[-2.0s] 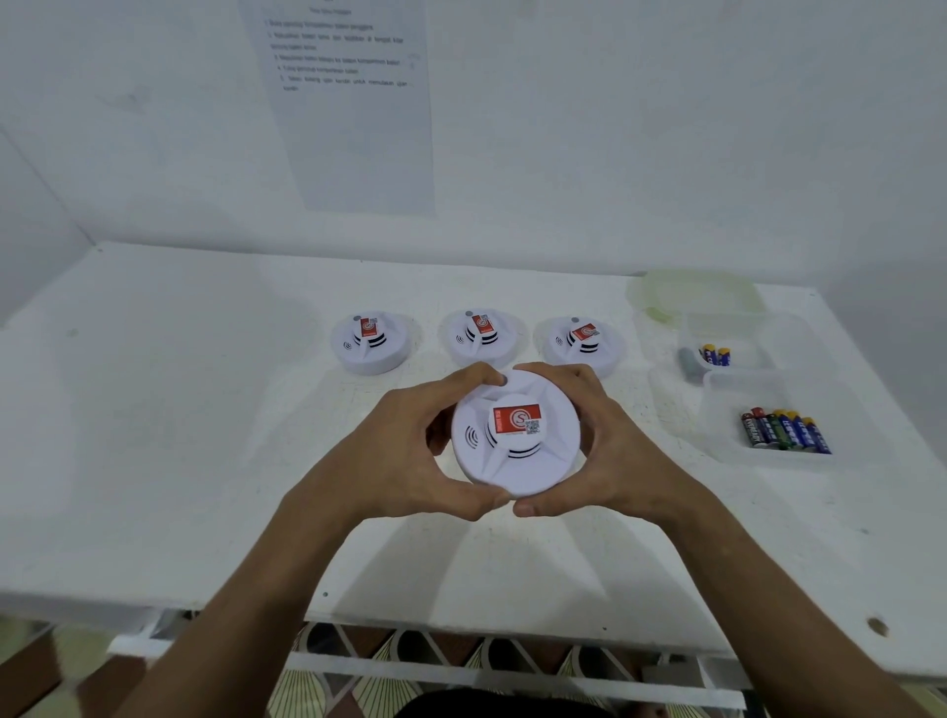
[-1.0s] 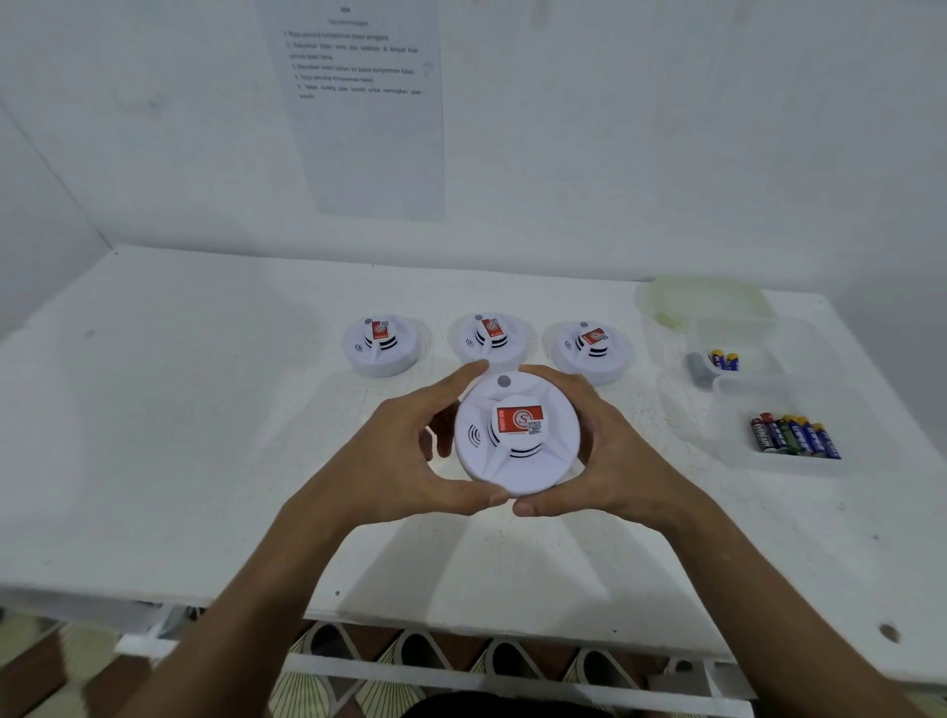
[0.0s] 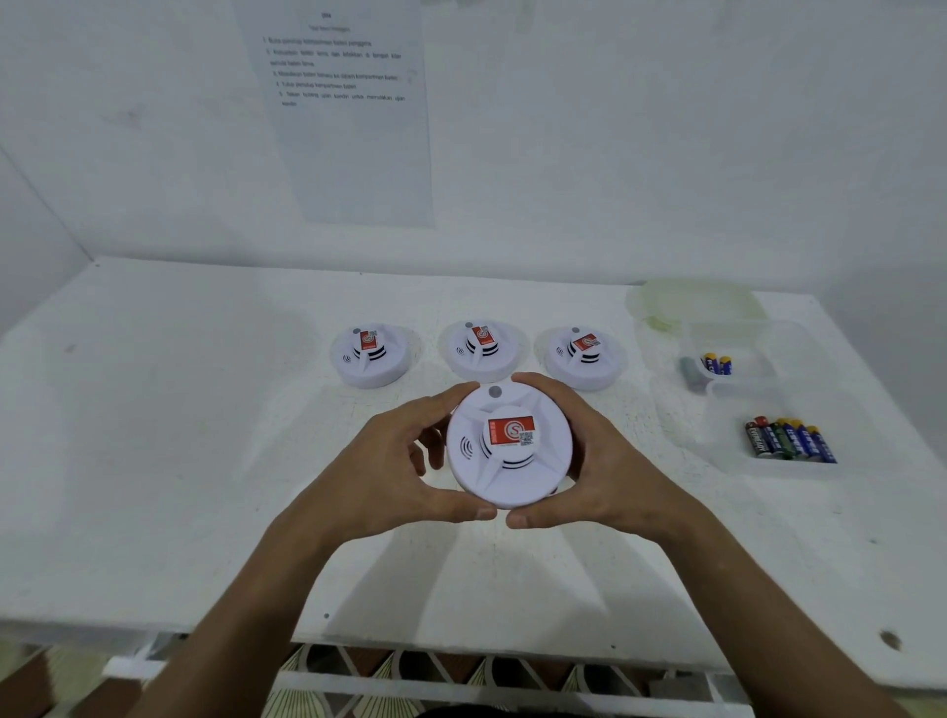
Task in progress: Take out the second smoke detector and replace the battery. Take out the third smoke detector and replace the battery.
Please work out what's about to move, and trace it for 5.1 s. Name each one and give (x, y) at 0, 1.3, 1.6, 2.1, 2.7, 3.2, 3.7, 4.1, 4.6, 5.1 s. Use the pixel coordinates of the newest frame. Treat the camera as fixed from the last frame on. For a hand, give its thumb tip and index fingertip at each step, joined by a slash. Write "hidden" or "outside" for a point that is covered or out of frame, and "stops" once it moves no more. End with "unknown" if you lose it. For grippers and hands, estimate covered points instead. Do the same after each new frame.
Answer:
white round smoke detector: (509, 443) (487, 429) (467, 431) (417, 415) stops
white round smoke detector: (370, 352) (370, 352) (370, 352) (370, 352) (370, 352) (364, 343) (381, 339) (497, 295) (712, 313) (755, 336)
white detector back plate: hidden hidden hidden hidden hidden hidden hidden hidden (746, 301) (802, 324)
left hand: (493, 503)/(496, 389) (473, 486)/(472, 378) (453, 484)/(456, 384) (415, 460)/(417, 392) (401, 449)/(402, 391) (351, 375)/(337, 353) (370, 381)/(364, 338) (466, 324)/(460, 252) (693, 349)/(692, 273) (768, 362)/(743, 300)
right hand: (511, 511)/(509, 387) (488, 495)/(491, 378) (464, 495)/(476, 379) (410, 466)/(432, 391) (411, 454)/(435, 390) (382, 376)/(394, 340) (389, 378)/(388, 300) (490, 339)/(491, 249) (729, 371)/(704, 268) (743, 400)/(740, 293)

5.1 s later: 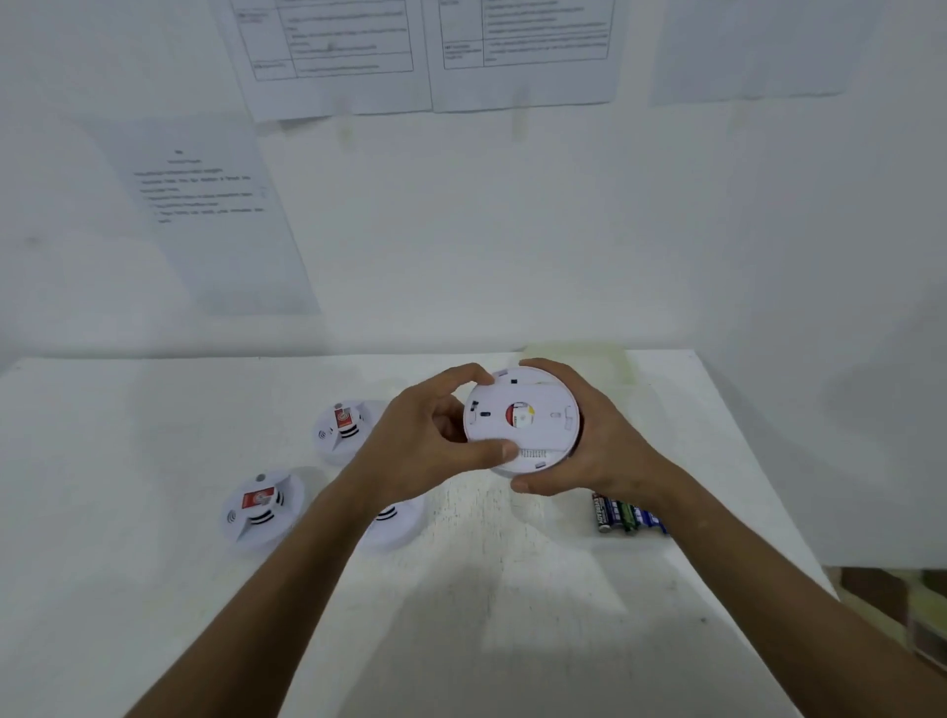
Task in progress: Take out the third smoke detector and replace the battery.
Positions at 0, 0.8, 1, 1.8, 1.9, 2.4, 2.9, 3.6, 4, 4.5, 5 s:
white round smoke detector: (521, 420) (542, 462) (552, 467) (529, 473) (550, 463) (589, 469) (560, 479) (560, 486) (587, 497) (634, 489) (684, 458)
white detector back plate: (521, 416) (534, 450) (543, 455) (519, 462) (502, 451) (481, 528) (477, 550) stops
black AA battery: hidden hidden hidden hidden hidden (543, 475) (543, 475) (537, 483) (575, 491) (628, 485) (686, 440)
left hand: (515, 450)/(498, 388) (525, 496)/(519, 436) (535, 501)/(534, 424) (517, 509)/(491, 449) (501, 500)/(472, 445) (491, 564)/(457, 545) (523, 496)/(522, 432) (538, 515)/(544, 456) (565, 523)/(570, 465) (601, 500)/(622, 430) (667, 454)/(640, 455)
right hand: (515, 484)/(515, 377) (551, 534)/(533, 402) (555, 535)/(537, 415) (536, 530)/(516, 426) (547, 523)/(531, 420) (604, 544)/(576, 430) (575, 547)/(543, 435) (575, 546)/(545, 440) (603, 559)/(571, 448) (652, 550)/(613, 441) (692, 523)/(667, 419)

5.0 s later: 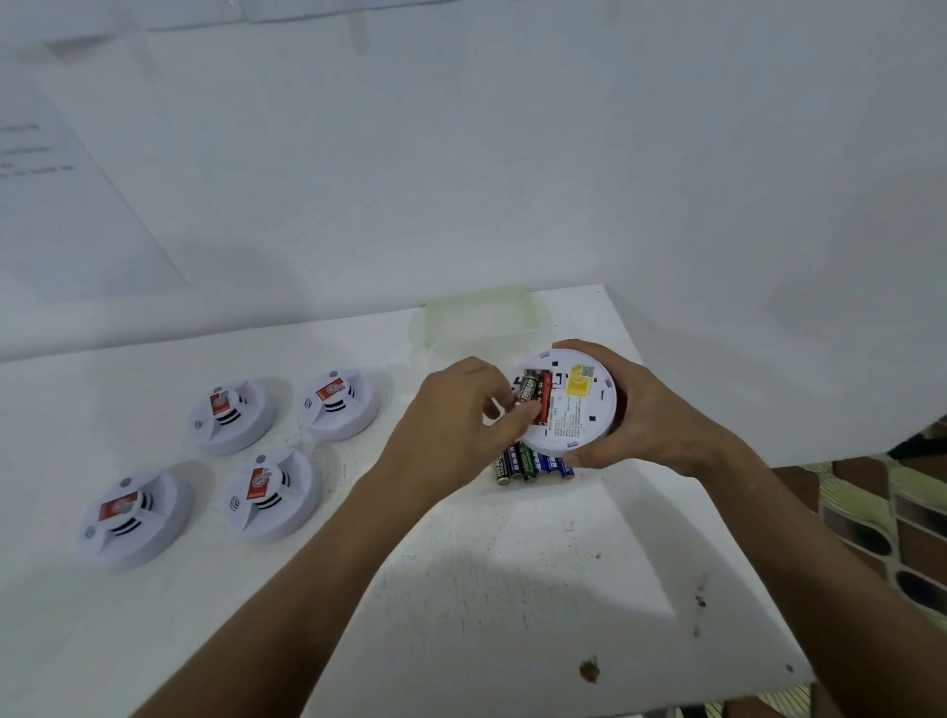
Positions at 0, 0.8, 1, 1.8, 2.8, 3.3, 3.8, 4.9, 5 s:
white round smoke detector: (564, 401) (606, 382) (601, 384) (575, 386) (561, 395) (582, 379) (606, 391) (640, 459) (639, 461)
black AA battery: (527, 388) hidden hidden hidden hidden (496, 385) stops
red AA battery: (545, 398) (545, 398) (545, 398) (557, 379) (541, 385) (521, 335) (502, 377) stops
left hand: (539, 401)/(516, 405) (495, 368)/(491, 371) (495, 369)/(485, 359) (550, 390)/(563, 349) (543, 410)/(535, 365) (527, 326)/(504, 314) (513, 370)/(492, 367) (508, 457)/(498, 439) (509, 456)/(502, 436)
right hand: (571, 468)/(546, 362) (609, 441)/(598, 346) (605, 444)/(593, 349) (580, 451)/(560, 342) (568, 453)/(546, 351) (587, 440)/(573, 342) (608, 448)/(599, 354) (646, 529)/(625, 413) (645, 531)/(626, 415)

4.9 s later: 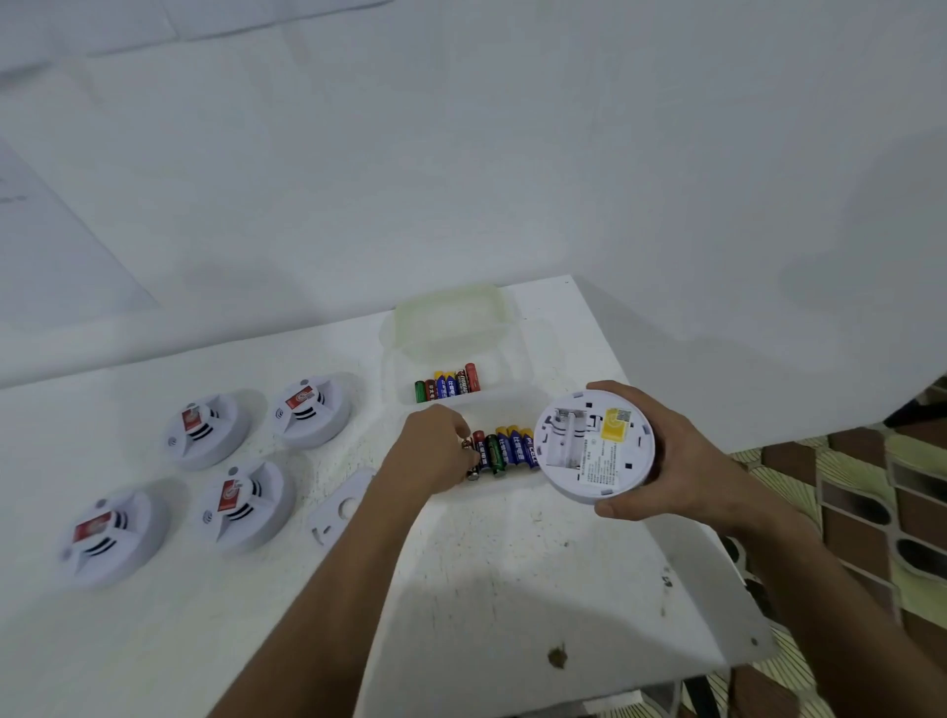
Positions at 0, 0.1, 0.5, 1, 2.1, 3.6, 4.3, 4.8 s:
white round smoke detector: (595, 446) (594, 447) (548, 442) (538, 437) (590, 424) (524, 427) (510, 446) (493, 440)
black and silver AA battery: (469, 457) (470, 456) (507, 402) (512, 440) (469, 453) stops
dark blue AA battery with red end: (482, 452) (482, 452) hidden hidden (483, 452) (484, 422) (475, 441) (456, 442)
left hand: (476, 452)/(468, 435) (476, 451)/(470, 432) (516, 408)/(515, 371) (536, 498)/(522, 386) (491, 448)/(478, 429) (488, 449)/(486, 440) (482, 461)/(446, 402) (379, 506)/(328, 458)
right hand: (602, 514)/(580, 401) (601, 516)/(580, 402) (557, 512)/(530, 397) (553, 509)/(518, 389) (601, 493)/(575, 382) (535, 494)/(507, 387) (531, 514)/(487, 404) (515, 510)/(470, 400)

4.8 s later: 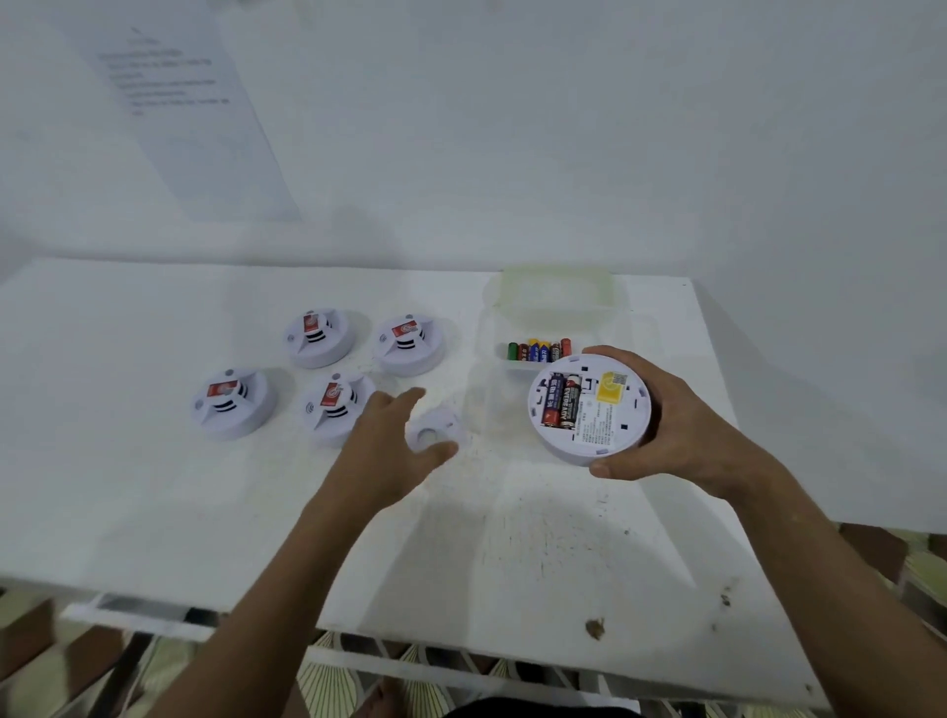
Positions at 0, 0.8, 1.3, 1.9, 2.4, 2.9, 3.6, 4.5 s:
white round smoke detector: (589, 407) (459, 413) (306, 409) (217, 414) (194, 415) (192, 415) (191, 408) (200, 410)
white detector back plate: (432, 434) (328, 405) (261, 400) (187, 406) (153, 407) (155, 408) (170, 400) (178, 402)
left hand: (460, 441)/(422, 387) (356, 441)/(321, 408) (263, 446)/(273, 376) (181, 449)/(216, 377) (142, 450)/(178, 375) (153, 454)/(176, 384) (167, 438)/(194, 370) (160, 434)/(204, 368)
right hand: (596, 477)/(575, 365) (470, 483)/(448, 373) (312, 474)/(297, 364) (220, 473)/(219, 370) (201, 474)/(206, 369) (195, 478)/(201, 369) (198, 469)/(196, 360) (207, 470)/(204, 363)

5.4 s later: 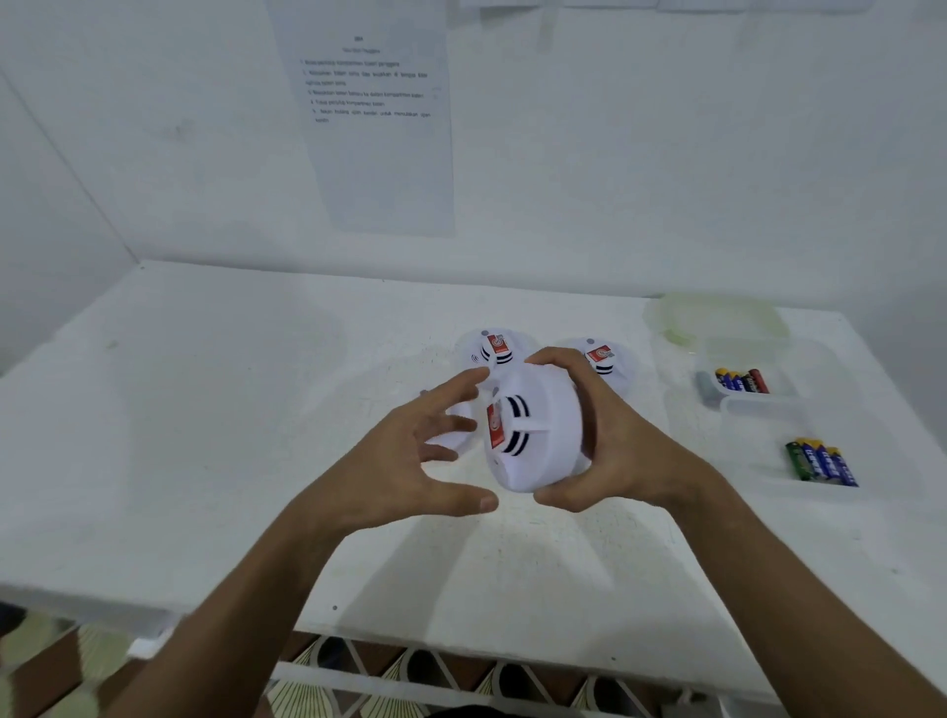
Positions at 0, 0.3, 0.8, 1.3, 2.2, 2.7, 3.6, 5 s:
white round smoke detector: (534, 428) (517, 426) (501, 425) (501, 414) (501, 383) (497, 371) (490, 365) (457, 347)
left hand: (501, 502)/(492, 367) (499, 496)/(491, 382) (485, 486)/(484, 373) (482, 467)/(483, 364) (482, 429)/(482, 338) (481, 414)/(480, 324) (477, 411)/(471, 320) (446, 390)/(444, 303)
right hand: (534, 497)/(520, 368) (525, 497)/(515, 377) (513, 496)/(505, 368) (513, 480)/(507, 362) (506, 444)/(506, 333) (503, 431)/(501, 326) (497, 424)/(495, 321) (470, 404)/(460, 306)

